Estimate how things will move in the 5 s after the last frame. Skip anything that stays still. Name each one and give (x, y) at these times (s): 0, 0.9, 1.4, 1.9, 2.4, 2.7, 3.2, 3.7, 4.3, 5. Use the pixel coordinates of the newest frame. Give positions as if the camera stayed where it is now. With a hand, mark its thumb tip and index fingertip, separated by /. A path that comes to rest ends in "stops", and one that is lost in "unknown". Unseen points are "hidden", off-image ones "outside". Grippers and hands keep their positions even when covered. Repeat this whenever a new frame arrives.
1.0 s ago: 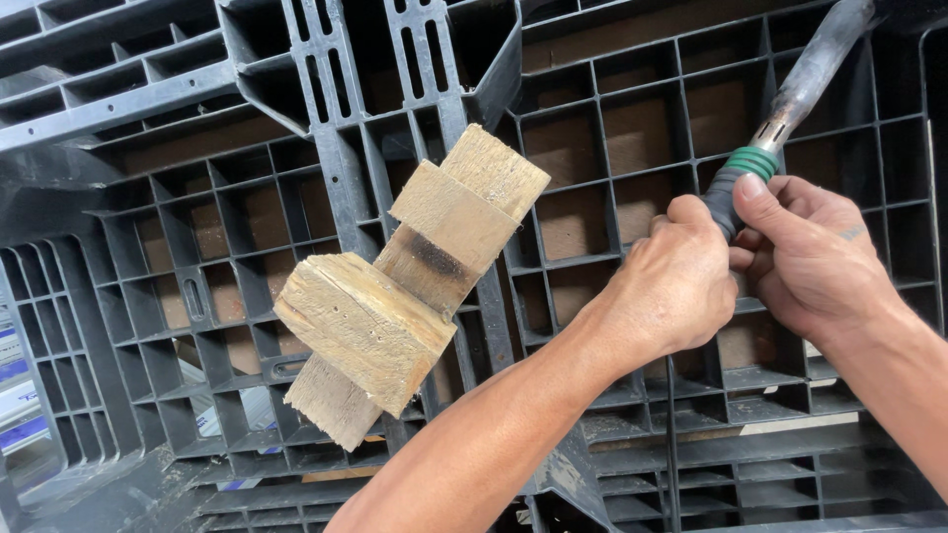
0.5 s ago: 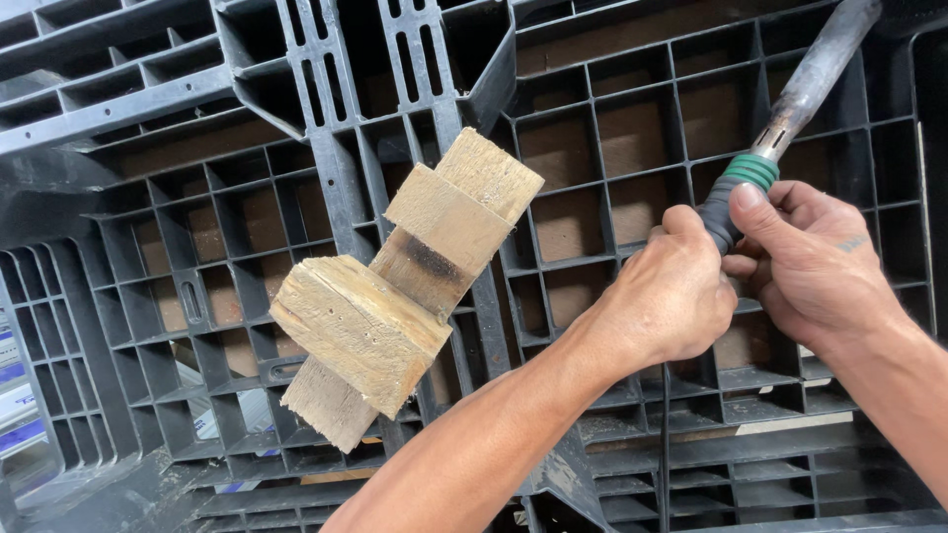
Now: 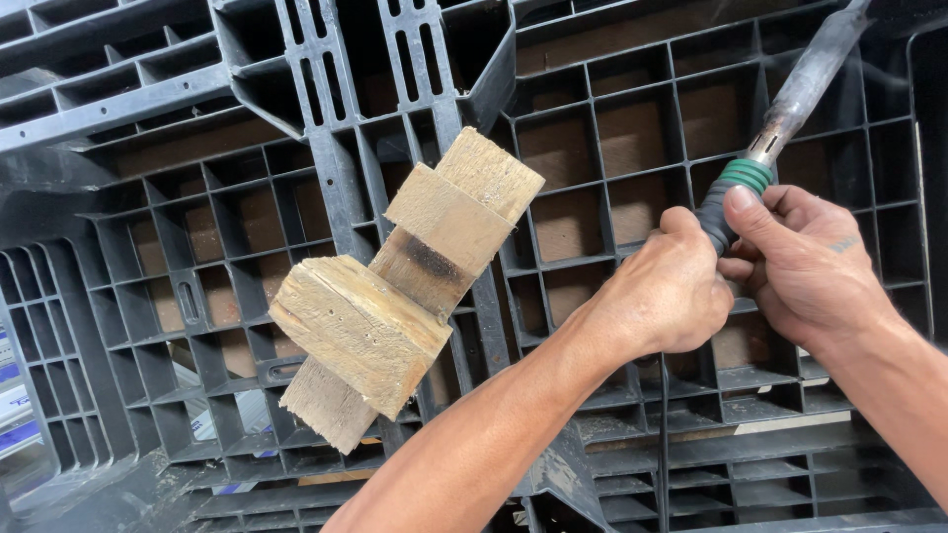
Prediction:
soldering iron with green and black handle: (754, 163) (753, 157) (761, 159) (753, 159) (761, 173) (751, 163) (756, 168) (738, 156) (742, 162) (871, 246)
left hand: (712, 288)/(672, 236) (715, 277)/(667, 228) (716, 287)/(673, 237) (717, 280)/(672, 231) (719, 296)/(672, 250) (716, 279)/(670, 235) (711, 291)/(674, 243) (705, 272)/(665, 232) (701, 278)/(657, 243) (715, 381)/(705, 344)
right hand: (733, 193)/(730, 203) (733, 185)/(729, 190) (740, 193)/(738, 195) (735, 189)/(730, 198) (742, 203)/(737, 205) (733, 191)/(728, 199) (733, 201)/(730, 201) (721, 186)/(717, 195) (719, 197)/(713, 200) (878, 270)/(851, 262)

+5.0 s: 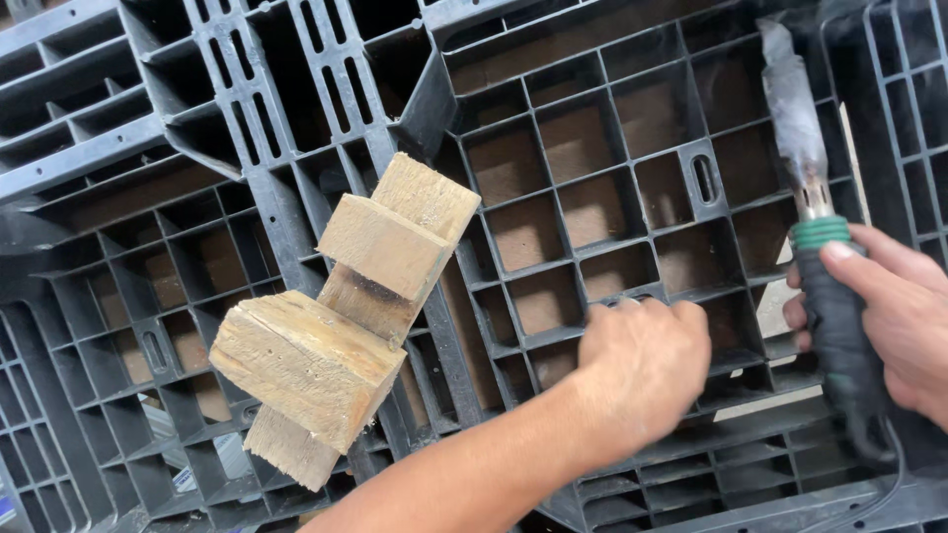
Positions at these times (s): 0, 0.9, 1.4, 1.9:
soldering iron with green and black handle: (818, 222) (851, 195) stops
left hand: (683, 371)/(670, 335) (636, 367)/(633, 334) (634, 362)/(632, 331) (635, 356)/(634, 325)
right hand: (827, 245)/(803, 240) (849, 214)/(841, 223) (845, 215)/(838, 229) (838, 216)/(837, 222)

